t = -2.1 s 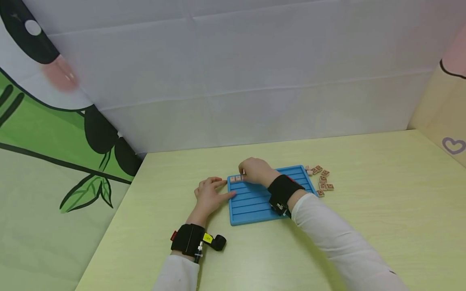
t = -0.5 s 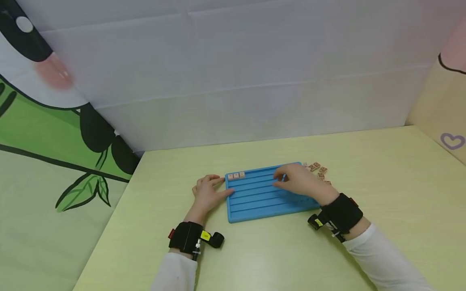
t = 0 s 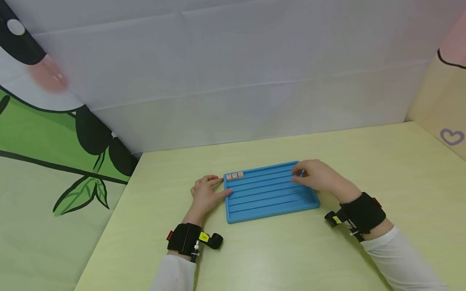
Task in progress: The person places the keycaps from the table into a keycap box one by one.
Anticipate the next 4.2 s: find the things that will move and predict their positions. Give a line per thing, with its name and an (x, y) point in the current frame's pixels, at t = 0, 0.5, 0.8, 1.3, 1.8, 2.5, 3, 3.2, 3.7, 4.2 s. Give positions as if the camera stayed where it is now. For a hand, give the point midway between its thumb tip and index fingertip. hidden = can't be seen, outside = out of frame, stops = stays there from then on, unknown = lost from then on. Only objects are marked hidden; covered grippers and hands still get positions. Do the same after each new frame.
right hand: (285, 178) (305, 179) (306, 183) (306, 187) (306, 187) (306, 184) (307, 178) (305, 174) stops

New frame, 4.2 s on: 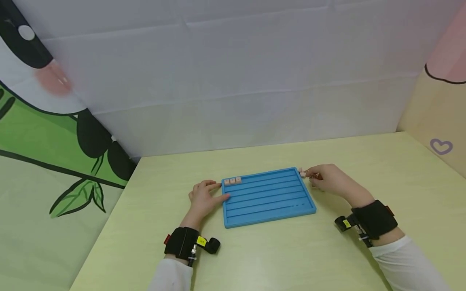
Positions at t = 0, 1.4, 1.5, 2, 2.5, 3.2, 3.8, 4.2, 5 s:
small beige keycap: hidden (311, 178) (310, 178) (306, 179) (293, 175) (259, 165) (246, 175) stops
right hand: (301, 178) (301, 181) (300, 181) (298, 179) (284, 175) (248, 169) (238, 177) stops

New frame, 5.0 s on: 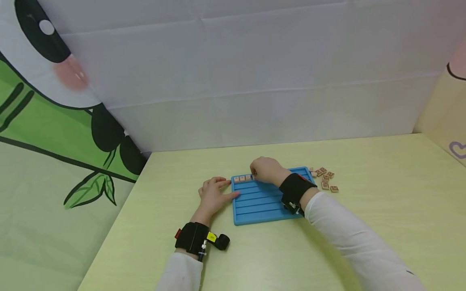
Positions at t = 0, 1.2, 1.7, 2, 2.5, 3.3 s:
right hand: (247, 176) (246, 177) (245, 176) (247, 176) (257, 177) (301, 162)

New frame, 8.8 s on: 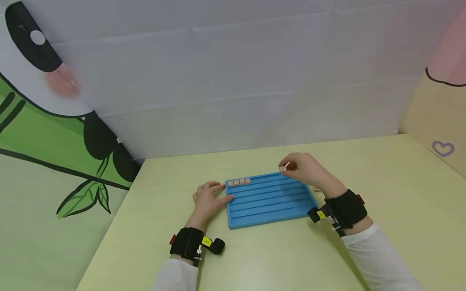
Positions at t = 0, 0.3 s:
small beige keycap: (282, 169) (274, 162)
right hand: (274, 169) (265, 165)

